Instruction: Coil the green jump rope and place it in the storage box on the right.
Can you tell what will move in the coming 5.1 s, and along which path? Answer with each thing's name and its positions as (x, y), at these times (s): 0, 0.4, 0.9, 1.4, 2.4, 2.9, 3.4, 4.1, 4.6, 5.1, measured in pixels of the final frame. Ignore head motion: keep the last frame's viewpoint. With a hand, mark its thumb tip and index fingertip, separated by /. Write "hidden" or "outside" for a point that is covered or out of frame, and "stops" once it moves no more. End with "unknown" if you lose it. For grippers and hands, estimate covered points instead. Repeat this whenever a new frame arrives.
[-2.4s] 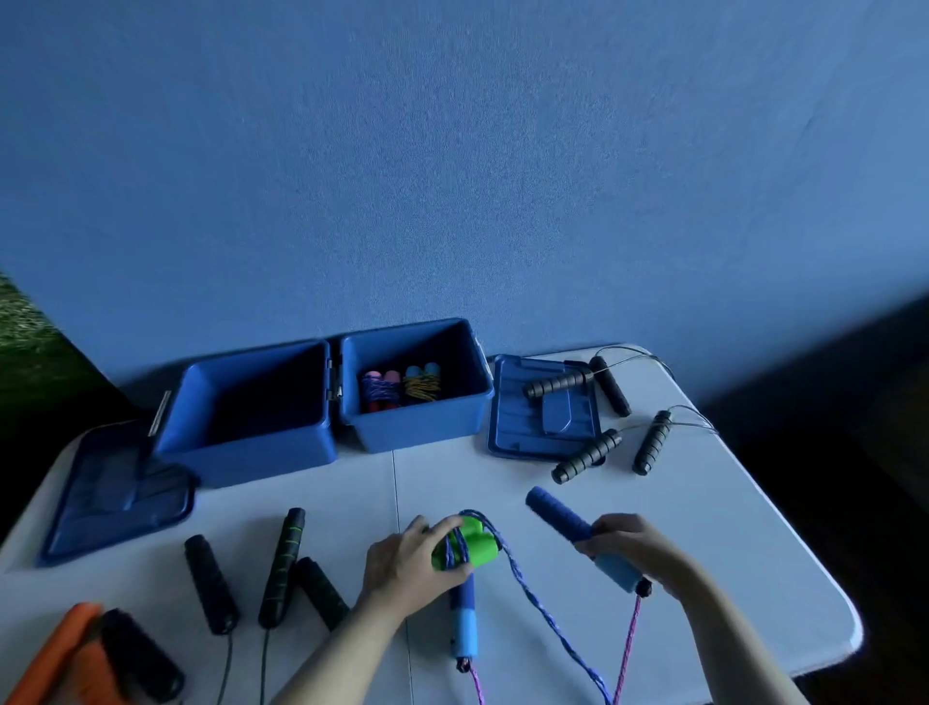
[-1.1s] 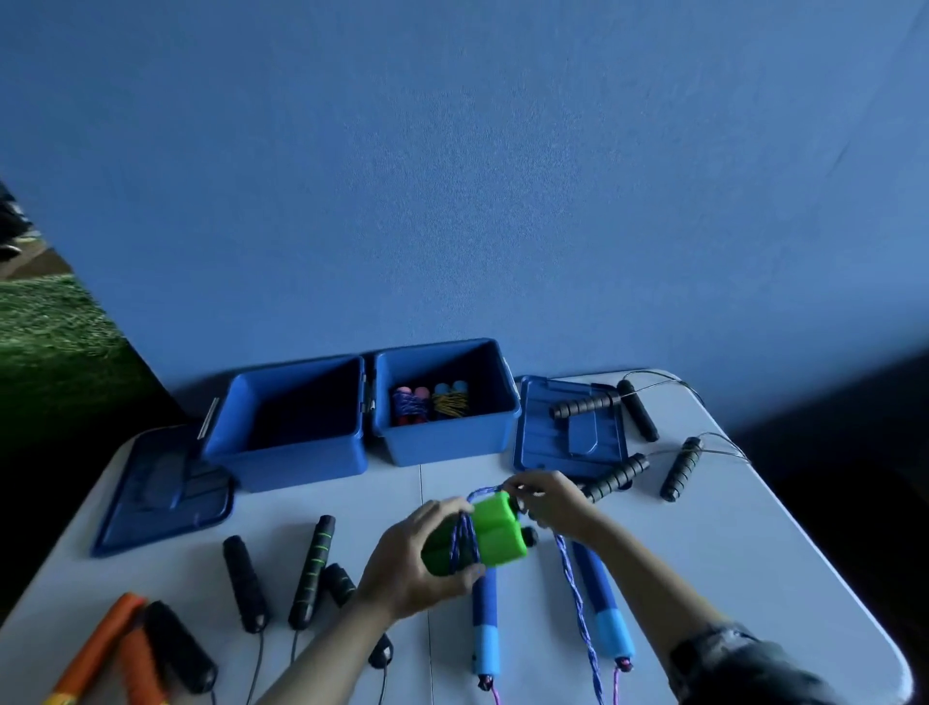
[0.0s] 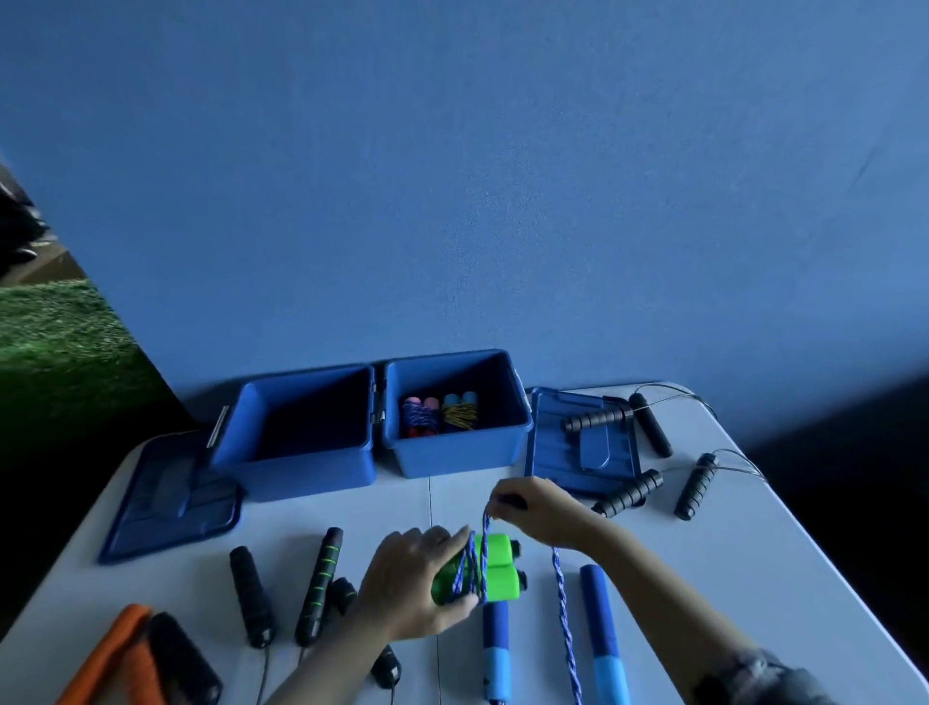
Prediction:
green-handled jump rope: (473, 570) (452, 529) (420, 504) (463, 571) (424, 525) (456, 575) (477, 585) stops
left hand: (476, 601)/(470, 532) (472, 551)/(449, 486) (439, 514)/(406, 478) (466, 606)/(463, 530) (436, 536)/(410, 489) (470, 615)/(461, 545) (490, 633)/(484, 546) (493, 639)/(484, 555) (484, 624)/(477, 547) (488, 574)/(464, 539)
right hand: (490, 506)/(488, 513) (510, 536)/(503, 552) (471, 585)/(486, 610) (476, 526)/(481, 526) (483, 566)/(484, 574) (480, 550)/(481, 556) (494, 545)/(497, 528) (495, 544)/(491, 534) (510, 545)/(494, 538) (500, 545)/(490, 546)

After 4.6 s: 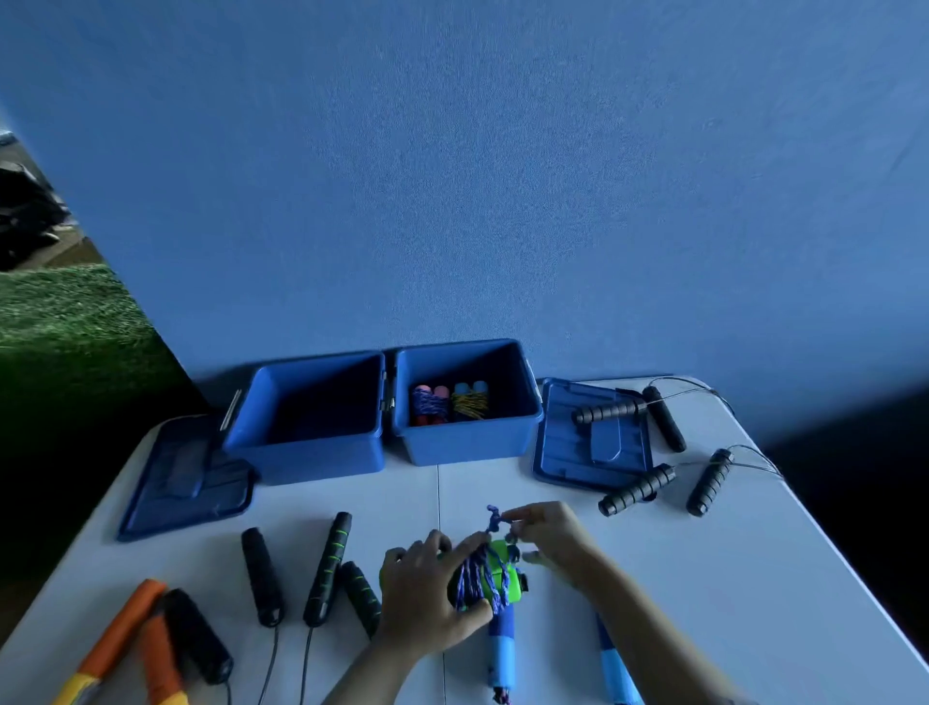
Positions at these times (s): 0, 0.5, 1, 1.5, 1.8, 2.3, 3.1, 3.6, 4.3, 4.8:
green-handled jump rope: (482, 577) (484, 576) (482, 549) (487, 531) (491, 521) (497, 504) (497, 505) (483, 513) (453, 414) (427, 394)
left hand: (489, 613)/(484, 537) (494, 564)/(472, 528) (481, 530)/(467, 509) (477, 502)/(484, 495) (473, 498)/(481, 467) (504, 478)/(493, 453) (487, 454)/(487, 465) (469, 456)/(464, 442) (421, 391)/(415, 381) (394, 387)/(392, 375)
right hand: (517, 535)/(502, 528) (508, 535)/(498, 536) (515, 530)/(498, 523) (504, 516)/(512, 522) (509, 513)/(508, 517) (514, 487)/(520, 499) (494, 532)/(506, 439) (467, 596)/(504, 443) (455, 473)/(475, 372) (434, 424)/(436, 361)

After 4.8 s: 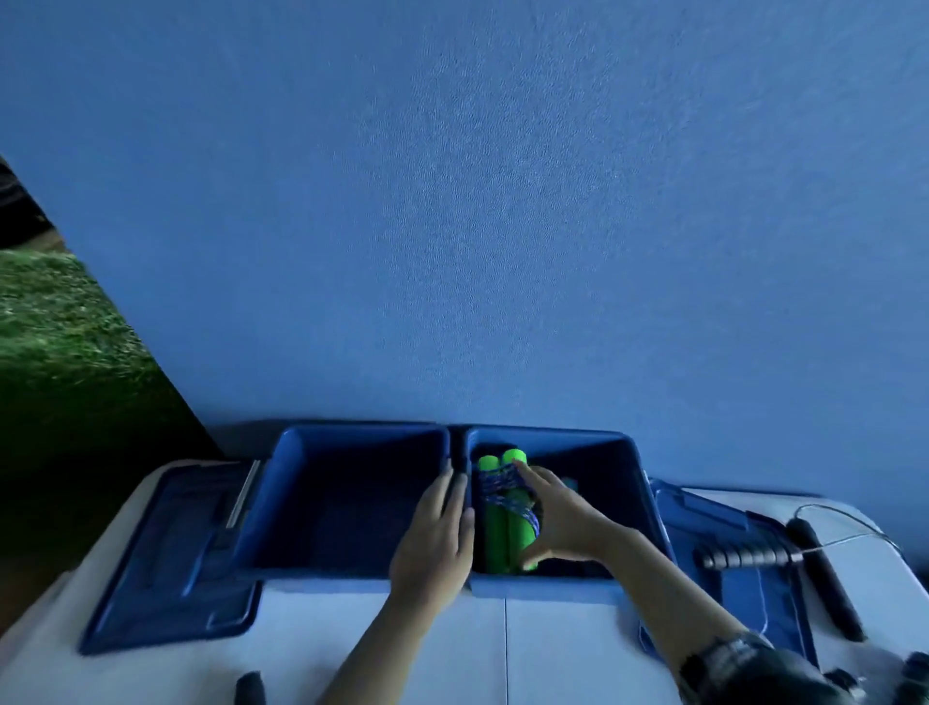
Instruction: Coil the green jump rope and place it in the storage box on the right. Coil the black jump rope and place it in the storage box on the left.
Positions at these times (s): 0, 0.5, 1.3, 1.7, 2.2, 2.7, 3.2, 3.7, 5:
black jump rope with green-striped handles: outside outside outside outside outside outside outside outside (287, 589)
left hand: (467, 507)/(460, 472) (474, 515)/(463, 477) outside outside outside outside outside outside outside/(219, 697)
right hand: (515, 566)/(519, 456) (528, 556)/(526, 479) outside outside outside outside outside outside outside

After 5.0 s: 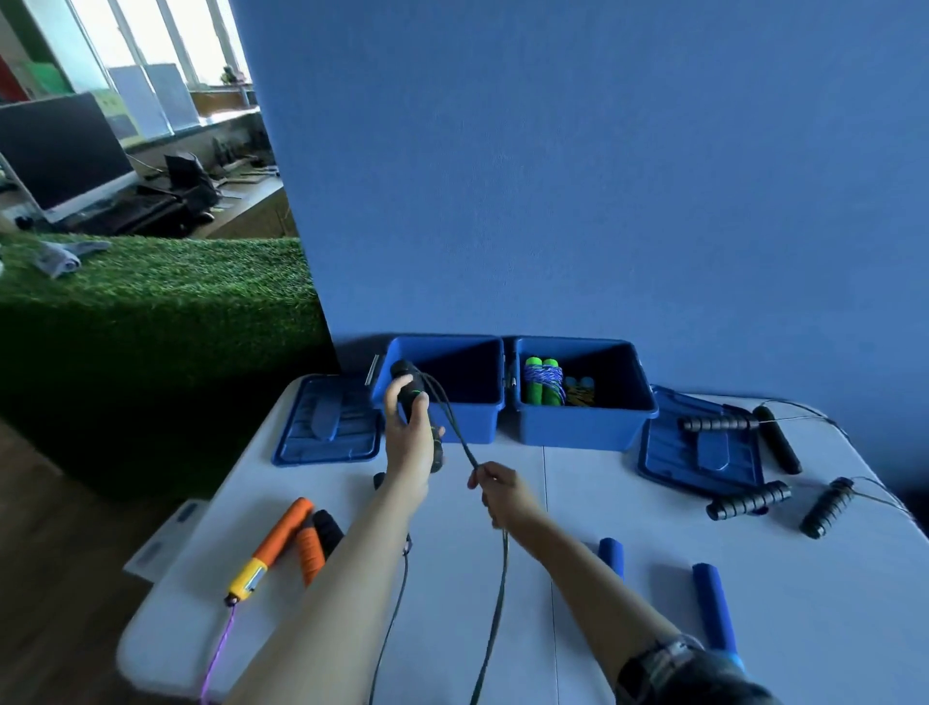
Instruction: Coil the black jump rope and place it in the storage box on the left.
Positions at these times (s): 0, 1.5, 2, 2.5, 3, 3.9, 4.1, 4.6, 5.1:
black jump rope with green-striped handles: (414, 403) (478, 408) (467, 430) (505, 507) (509, 510) (481, 481) (459, 449) (442, 472) (445, 467)
left hand: (421, 395)/(418, 378) (496, 429)/(496, 402) (496, 448)/(492, 423) (536, 554)/(530, 507) (519, 538)/(533, 506) (498, 531)/(508, 485) (475, 482)/(484, 446) (440, 504)/(463, 467) (426, 497)/(455, 466)
right hand: (485, 477)/(473, 492) (515, 491)/(534, 511) (509, 545)/(511, 560) (529, 526)/(539, 530) (543, 513)/(542, 509) (505, 530)/(510, 549) (485, 527)/(481, 546) (469, 540)/(487, 542) (478, 474)/(483, 448)

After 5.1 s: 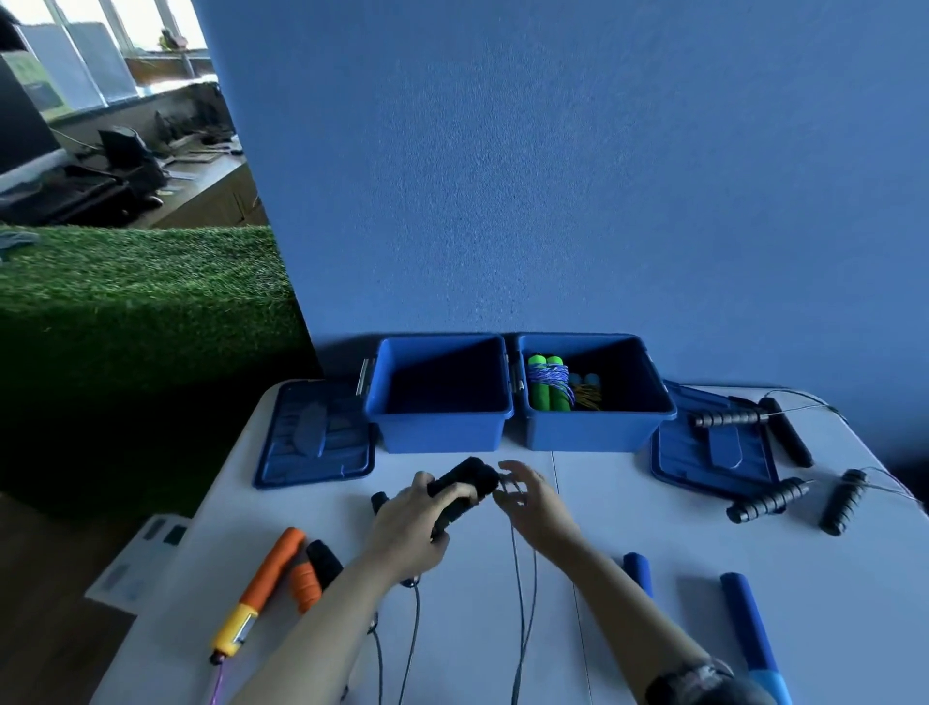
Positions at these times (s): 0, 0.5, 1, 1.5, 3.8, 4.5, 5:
black jump rope with green-striped handles: (459, 491) (477, 528) (493, 561) (469, 559) (453, 541) (444, 470) (408, 501)
left hand: (440, 527)/(472, 491) (450, 554)/(472, 503) (465, 590)/(479, 537) (448, 593)/(458, 539) (453, 552)/(450, 498) (422, 470)/(426, 451) (392, 492)/(389, 477)
right hand: (496, 497)/(498, 465) (491, 554)/(497, 503) (526, 566)/(518, 537) (512, 563)/(498, 550) (485, 493)/(481, 498) (460, 531)/(442, 546) (429, 578)/(446, 599)

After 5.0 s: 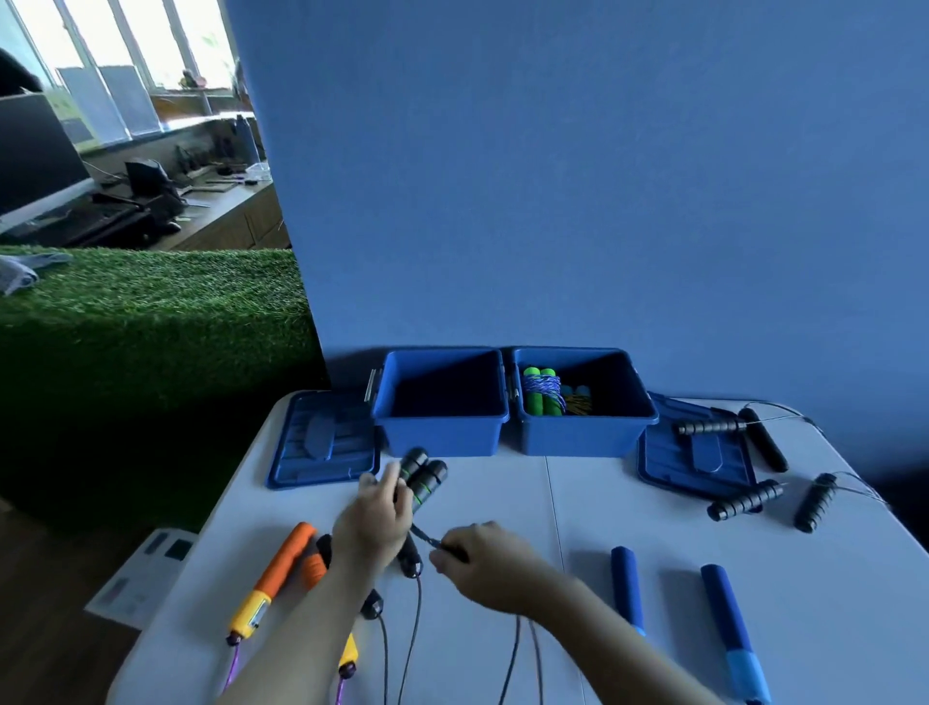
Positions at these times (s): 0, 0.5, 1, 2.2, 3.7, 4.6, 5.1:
black jump rope with green-striped handles: (415, 486) (477, 574) (473, 514) (457, 555) (451, 550) (389, 436) (404, 489)
left hand: (400, 480)/(397, 468) (467, 559)/(473, 539) (460, 506)/(473, 472) (436, 540)/(444, 533) (446, 548)/(449, 500) (403, 439)/(369, 417) (413, 489)/(391, 469)
right hand: (434, 546)/(448, 568) (481, 522)/(482, 529) (492, 506)/(490, 507) (457, 511)/(452, 518) (472, 496)/(468, 514) (445, 513)/(436, 532) (445, 527)/(449, 537)

